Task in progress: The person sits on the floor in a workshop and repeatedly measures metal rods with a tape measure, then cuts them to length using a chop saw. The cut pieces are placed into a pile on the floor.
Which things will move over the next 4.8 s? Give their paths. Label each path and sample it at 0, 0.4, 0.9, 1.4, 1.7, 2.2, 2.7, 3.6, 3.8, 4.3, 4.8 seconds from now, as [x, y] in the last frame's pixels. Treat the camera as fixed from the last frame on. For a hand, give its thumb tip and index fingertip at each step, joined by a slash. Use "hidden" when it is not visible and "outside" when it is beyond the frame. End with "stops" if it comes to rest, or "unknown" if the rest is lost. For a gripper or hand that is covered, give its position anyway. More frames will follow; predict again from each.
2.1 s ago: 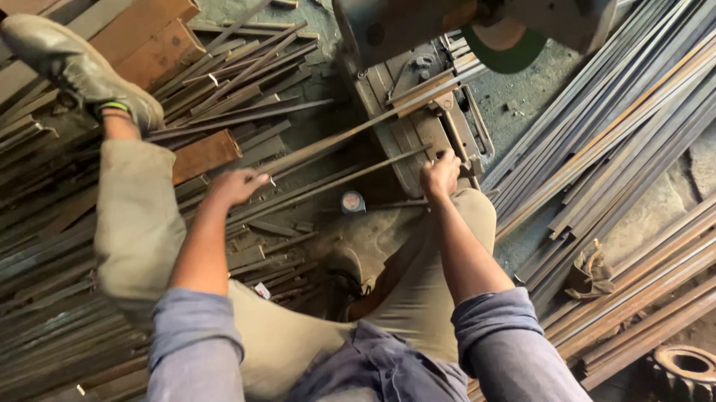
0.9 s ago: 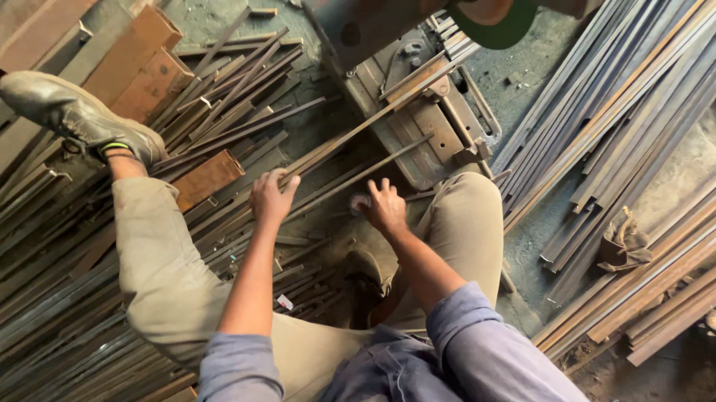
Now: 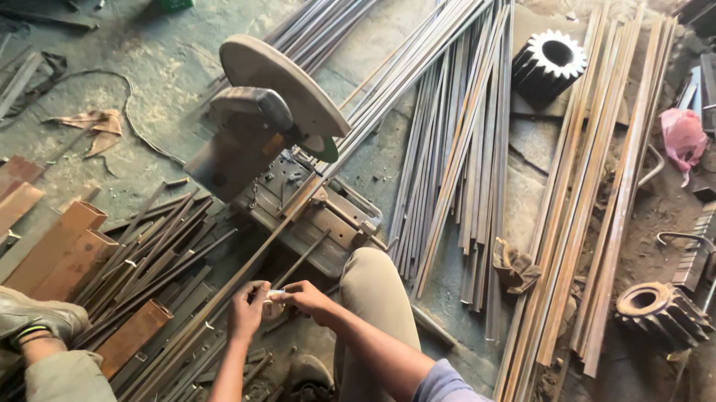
tape measure: [273, 301] [272, 303] [226, 320] [258, 289] [248, 294] [166, 367] [260, 296] [282, 313] [279, 314] [263, 303] [242, 285]
left hand: [266, 284]/[268, 286] [286, 305]/[274, 268] [246, 316]/[235, 293] [273, 286]/[268, 284] [267, 292]/[259, 281] [192, 351]/[191, 347] [276, 289]/[267, 286] [296, 306]/[292, 311] [293, 308]/[288, 313] [272, 294]/[271, 295] [250, 275]/[244, 278]
right hand: [275, 296]/[275, 299] [276, 287]/[274, 285] [348, 194]/[348, 198] [295, 262]/[295, 259] [322, 240]/[316, 245] [437, 142]/[430, 144] [333, 209]/[331, 210] [373, 181]/[379, 170] [370, 183]/[377, 172] [367, 183]/[373, 170] [344, 215]/[337, 204]

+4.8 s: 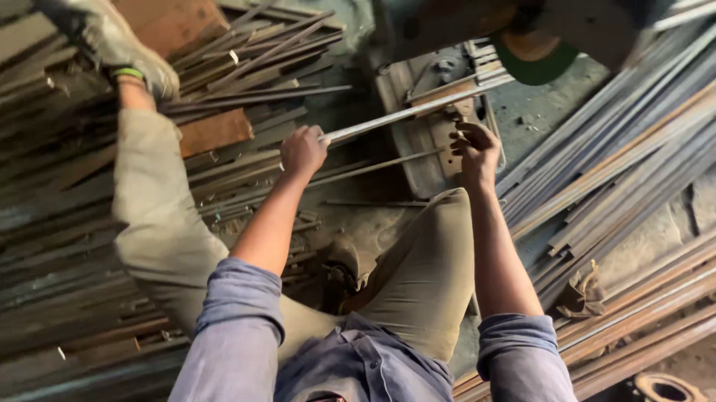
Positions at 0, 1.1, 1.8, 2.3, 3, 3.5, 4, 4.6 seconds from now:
tape measure: [314, 142] [323, 149] [324, 148] [317, 147] [310, 146] [309, 147] [315, 145] [308, 167]
left hand: [328, 138]/[321, 137] [337, 142]/[328, 144] [331, 143]/[334, 145] [323, 141]/[323, 143] [323, 144]/[314, 140] [324, 146]/[313, 141] [338, 146]/[320, 139] [324, 171]/[313, 167]
right hand: [459, 139]/[461, 124] [408, 122]/[418, 107] [392, 141]/[390, 135] [390, 131]/[393, 127] [378, 132]/[380, 130] [387, 135]/[387, 136] [427, 157]/[436, 158] [452, 116]/[436, 113]

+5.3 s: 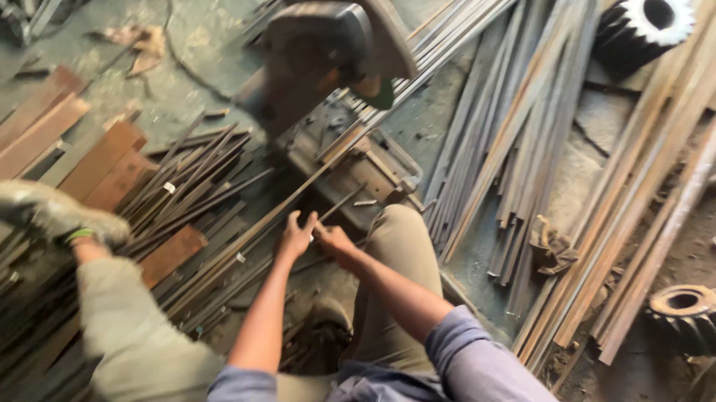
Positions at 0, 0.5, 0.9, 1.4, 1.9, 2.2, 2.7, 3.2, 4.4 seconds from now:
tape measure: [310, 233] [308, 254] stops
long rusty metal rod: [300, 192] [285, 207] [293, 196] [305, 188] [298, 193] [299, 187] [300, 185] [290, 207] [303, 200]
chop saw: [319, 67] [332, 74] [342, 79] [353, 85] [368, 117] [370, 124] [372, 127] [363, 123] [374, 129]
left hand: [316, 216]/[296, 212] [227, 257]/[215, 265] [275, 214]/[267, 223] [283, 211]/[276, 216] [282, 210]/[271, 215] [280, 206]/[270, 212] [278, 206]/[270, 212] [276, 211]/[268, 217] [285, 212]/[276, 218]

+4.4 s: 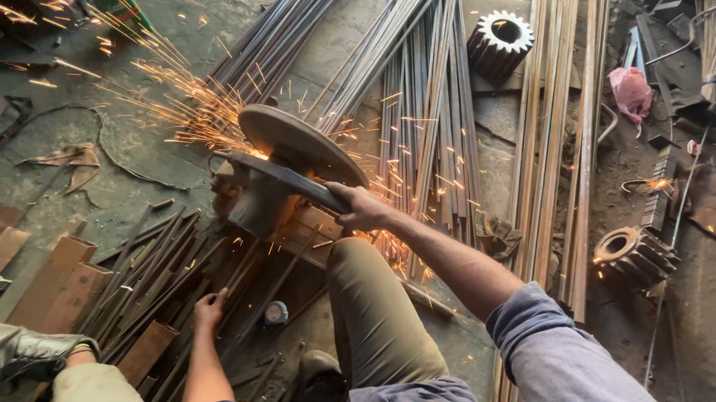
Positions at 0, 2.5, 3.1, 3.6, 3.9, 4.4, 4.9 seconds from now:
tape measure: [275, 313] [275, 313] [275, 313] [275, 313] [275, 313] [272, 299] [229, 285]
long rusty metal rod: [244, 264] [241, 261] [224, 274] [222, 281] [248, 265] stops
chop saw: [285, 179] [198, 170] [239, 147] stops
small white chalk stick: [322, 243] [322, 243] [316, 242] [312, 241] [310, 231] [316, 283] [325, 372]
left hand: [230, 282]/[224, 290] [226, 297]/[222, 293] [199, 324]/[197, 328] [198, 339]/[187, 345] [207, 325]/[189, 330] [288, 303]/[288, 289] [241, 285]/[218, 268]
right hand: [339, 220]/[325, 180] [170, 169]/[159, 134] [317, 257]/[315, 238] [316, 243]/[318, 236] [311, 236]/[308, 225] [294, 256]/[299, 259] [267, 320]/[278, 322]

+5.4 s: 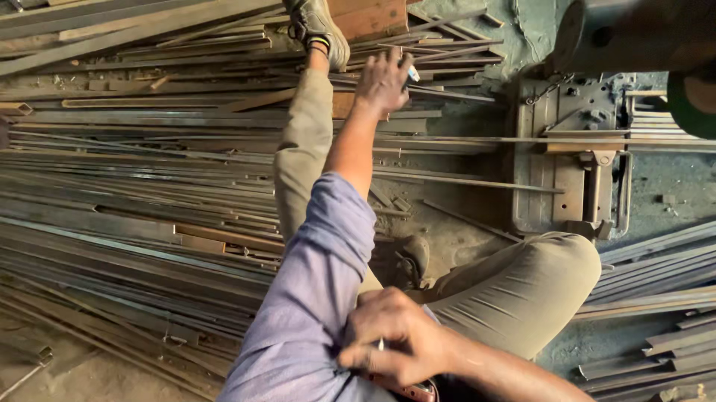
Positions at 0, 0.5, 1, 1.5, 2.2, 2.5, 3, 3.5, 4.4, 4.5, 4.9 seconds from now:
tape measure: [408, 74] [352, 69] [351, 62] [484, 135] [439, 174] [453, 162] [470, 158] [429, 160] [525, 210] stops
left hand: [407, 92]/[410, 50] [357, 51]/[338, 63] [361, 48]/[345, 60] [465, 150]/[457, 134] [404, 178]/[411, 153] [419, 166]/[419, 153] [444, 165]/[447, 133] [395, 161]/[389, 157] [517, 215]/[498, 211] stops
right hand: [350, 363]/[359, 361] [365, 308]/[372, 301] [378, 313]/[382, 307] [494, 160]/[481, 159] [632, 196]/[618, 208] [590, 185]/[585, 187] [568, 181]/[555, 181] outside [661, 213]/[669, 210] stops

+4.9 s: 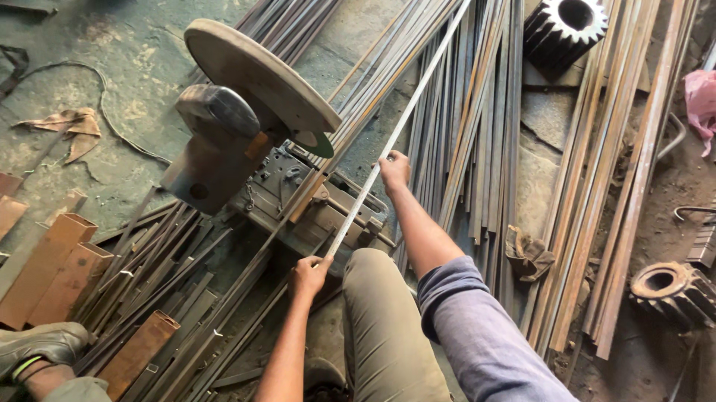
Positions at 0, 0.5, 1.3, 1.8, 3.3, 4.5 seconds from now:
tape measure: [318, 265] [272, 258] [259, 274] [279, 285] [261, 254] [259, 259]
left hand: [331, 256]/[322, 262] [282, 248]/[273, 251] [273, 263]/[267, 267] [290, 276]/[283, 281] [268, 247]/[261, 251] [268, 247]/[257, 252]
right hand: [382, 160]/[384, 155] [371, 181]/[364, 165] [307, 211]/[304, 214] [360, 163]/[357, 163] [361, 179]/[363, 160] [291, 227]/[293, 224]

